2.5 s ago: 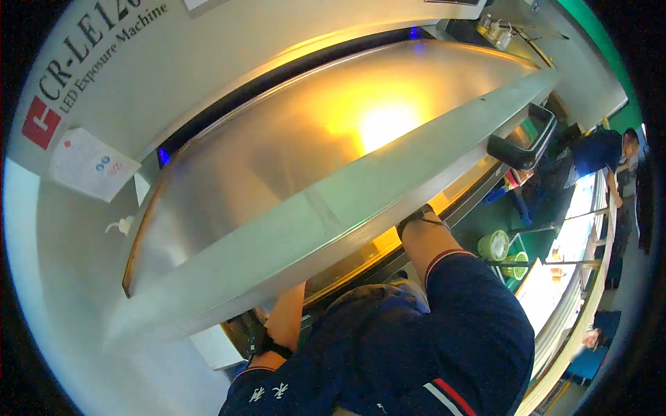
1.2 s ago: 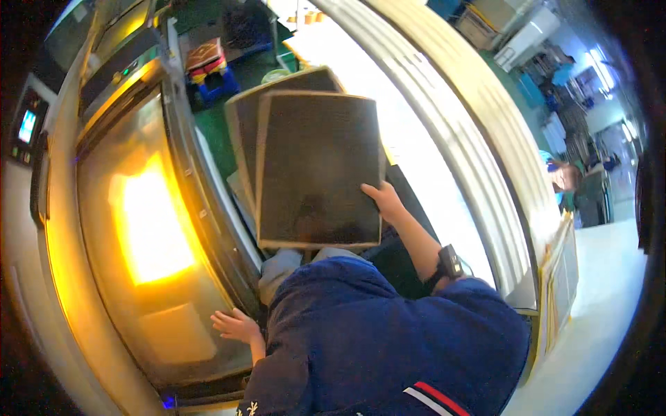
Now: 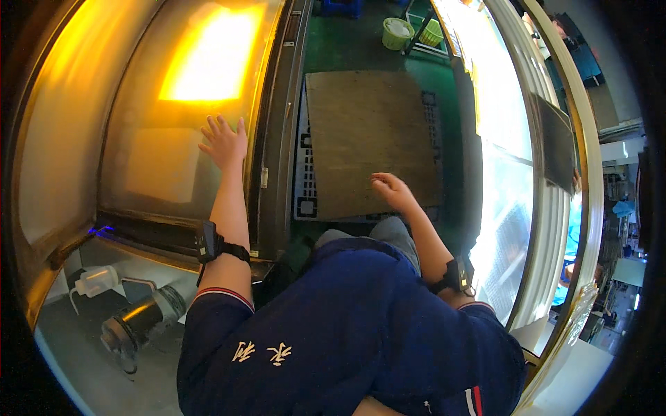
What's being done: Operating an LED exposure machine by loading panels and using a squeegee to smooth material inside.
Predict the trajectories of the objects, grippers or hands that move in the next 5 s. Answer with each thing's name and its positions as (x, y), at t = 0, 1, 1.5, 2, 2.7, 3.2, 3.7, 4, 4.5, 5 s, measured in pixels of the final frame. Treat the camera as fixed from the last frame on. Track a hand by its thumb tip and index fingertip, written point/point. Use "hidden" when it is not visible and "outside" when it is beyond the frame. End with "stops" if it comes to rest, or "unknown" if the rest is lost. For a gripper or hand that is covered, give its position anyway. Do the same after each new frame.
left hand: (240, 121)/(216, 116) (255, 146)/(221, 138) (244, 161)/(216, 150) unknown

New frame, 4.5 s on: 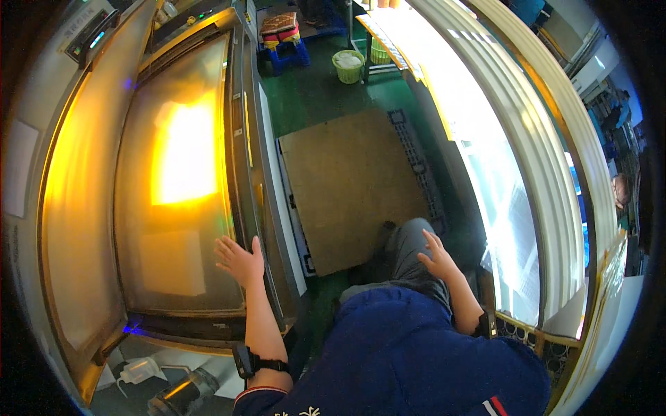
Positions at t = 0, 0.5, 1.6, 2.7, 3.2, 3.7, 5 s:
transparent exposure frame lid with black handle: (81, 187) (81, 187) (154, 127) (178, 133) (147, 114) stops
right hand: (420, 256)/(426, 230) (433, 237)/(431, 237) (304, 37)/(301, 39) (210, 27)/(208, 23) (286, 42)/(279, 36) (378, 108)/(379, 112) (379, 95)/(382, 101)

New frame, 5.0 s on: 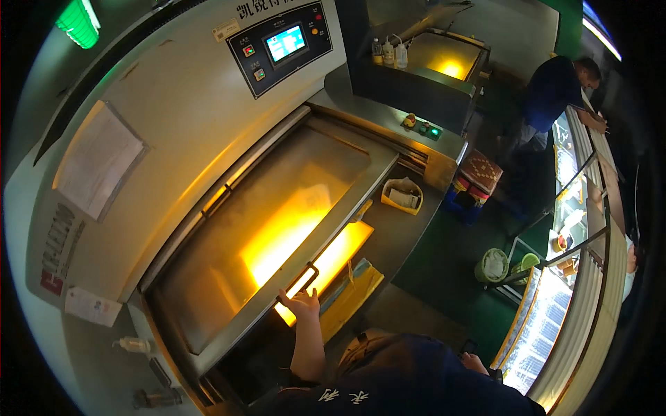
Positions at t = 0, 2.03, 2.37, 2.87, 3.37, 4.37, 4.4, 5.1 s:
transparent exposure frame lid with black handle: (265, 237) (267, 226) (238, 222) (235, 128) stops
large grey patterned panel: hidden (302, 267) (302, 267) (282, 266) (293, 284) (494, 336) (503, 340) (564, 334)
dark copper-edged panel: hidden hidden (192, 366) (227, 320) (236, 331) (246, 303) (250, 301) (354, 324)
left hand: (279, 289)/(290, 282) (219, 379)/(253, 381) (187, 337)/(222, 286) (233, 354)/(206, 361) (224, 359)/(201, 360) (240, 332)/(225, 331) (243, 331)/(228, 329) (307, 367)/(293, 354)
right hand: (463, 354)/(460, 359) (422, 300)/(418, 300) (344, 247)/(350, 223) (351, 237)/(362, 222) (360, 246)/(364, 243) (462, 390)/(454, 389) (467, 393)/(459, 391) (498, 356)/(494, 349)

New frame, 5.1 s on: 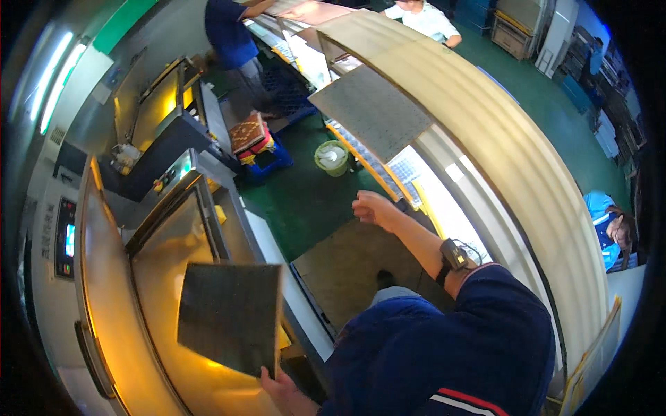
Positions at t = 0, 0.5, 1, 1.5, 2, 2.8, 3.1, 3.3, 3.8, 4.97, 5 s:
dark copper-edged panel: (231, 315) (298, 325) (458, 309) (526, 306) (533, 303) (533, 303) (533, 303) (533, 303) (533, 303) hidden hidden
dark copper-edged panel: hidden hidden hidden hidden hidden (615, 260) (615, 260) (615, 260) (555, 263) (222, 368) (222, 370)
left hand: (277, 366)/(261, 370) (299, 369)/(291, 356) (335, 343)/(334, 331) (377, 352)/(373, 350) (386, 344)/(384, 349) (345, 296)/(341, 300) (328, 278)/(322, 281) (321, 275)/(315, 277) (398, 286)/(398, 281) (265, 397)/(255, 395) (269, 400)/(258, 397)
right hand: (360, 197)/(357, 196) (379, 314)/(374, 313) (478, 332)/(471, 326) (498, 306)/(488, 309) (446, 338)/(444, 330) (425, 303)/(424, 293) (503, 303)/(487, 289) (543, 319)/(536, 290) (508, 282)/(491, 282) (321, 286)/(315, 279) (321, 288)/(315, 282)

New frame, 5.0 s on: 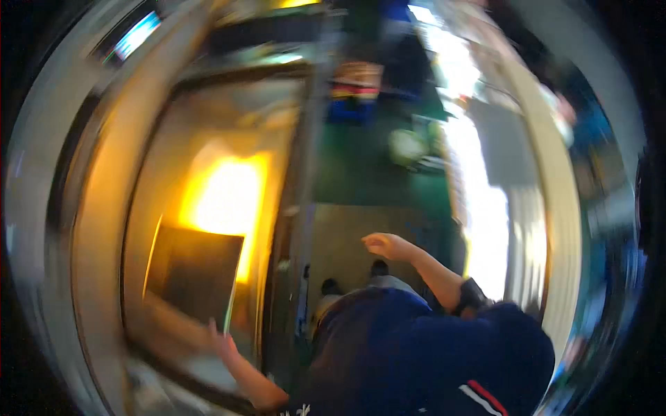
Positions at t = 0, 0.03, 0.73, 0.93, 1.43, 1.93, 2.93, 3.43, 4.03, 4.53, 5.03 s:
transparent exposure frame lid with black handle: (104, 198) (104, 198) (125, 264) (182, 263) (208, 237) (230, 248) stops
dark copper-edged panel: (195, 272) (194, 274) (175, 297) stops
yellow squeegee: hidden hidden hidden hidden hidden hidden (374, 190) (291, 194) (201, 312) (135, 288) (239, 302)
left hand: (221, 326)/(211, 319) (224, 331)/(215, 322) (223, 309)/(205, 306) (244, 303)/(234, 297) (240, 260)/(224, 264) (250, 276)/(222, 279) unknown
right hand: (370, 248)/(365, 238) (369, 249)/(363, 241) (129, 157)/(109, 130) (230, 207)/(221, 196) (323, 248)/(322, 234) (352, 276)/(342, 282) (415, 198)/(411, 196) (351, 150)/(328, 152) (218, 268)/(201, 275) (145, 254)/(133, 263) (265, 255)/(238, 266)

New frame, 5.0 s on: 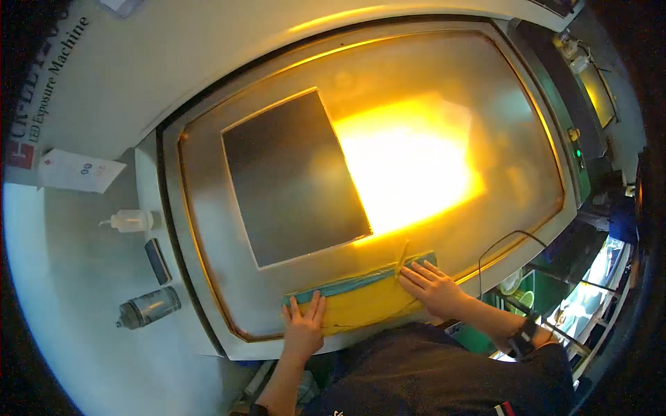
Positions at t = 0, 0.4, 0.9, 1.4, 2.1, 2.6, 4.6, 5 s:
yellow squeegee: (361, 296) (302, 109) (319, 152) (391, 271) (397, 259) (360, 300) (378, 243) (381, 247)
left hand: (320, 329)/(323, 298) (259, 139)/(267, 113) (271, 182)/(279, 151) (341, 325)/(341, 290) (363, 322)/(361, 289) (301, 333)/(314, 300) (344, 276)/(338, 257) (346, 274)/(342, 249)
right hand: (424, 292)/(402, 275) (360, 99)/(334, 87) (375, 137)/(352, 125) (437, 248)/(423, 228) (555, 166)/(568, 158) (463, 305)/(471, 278) unknown

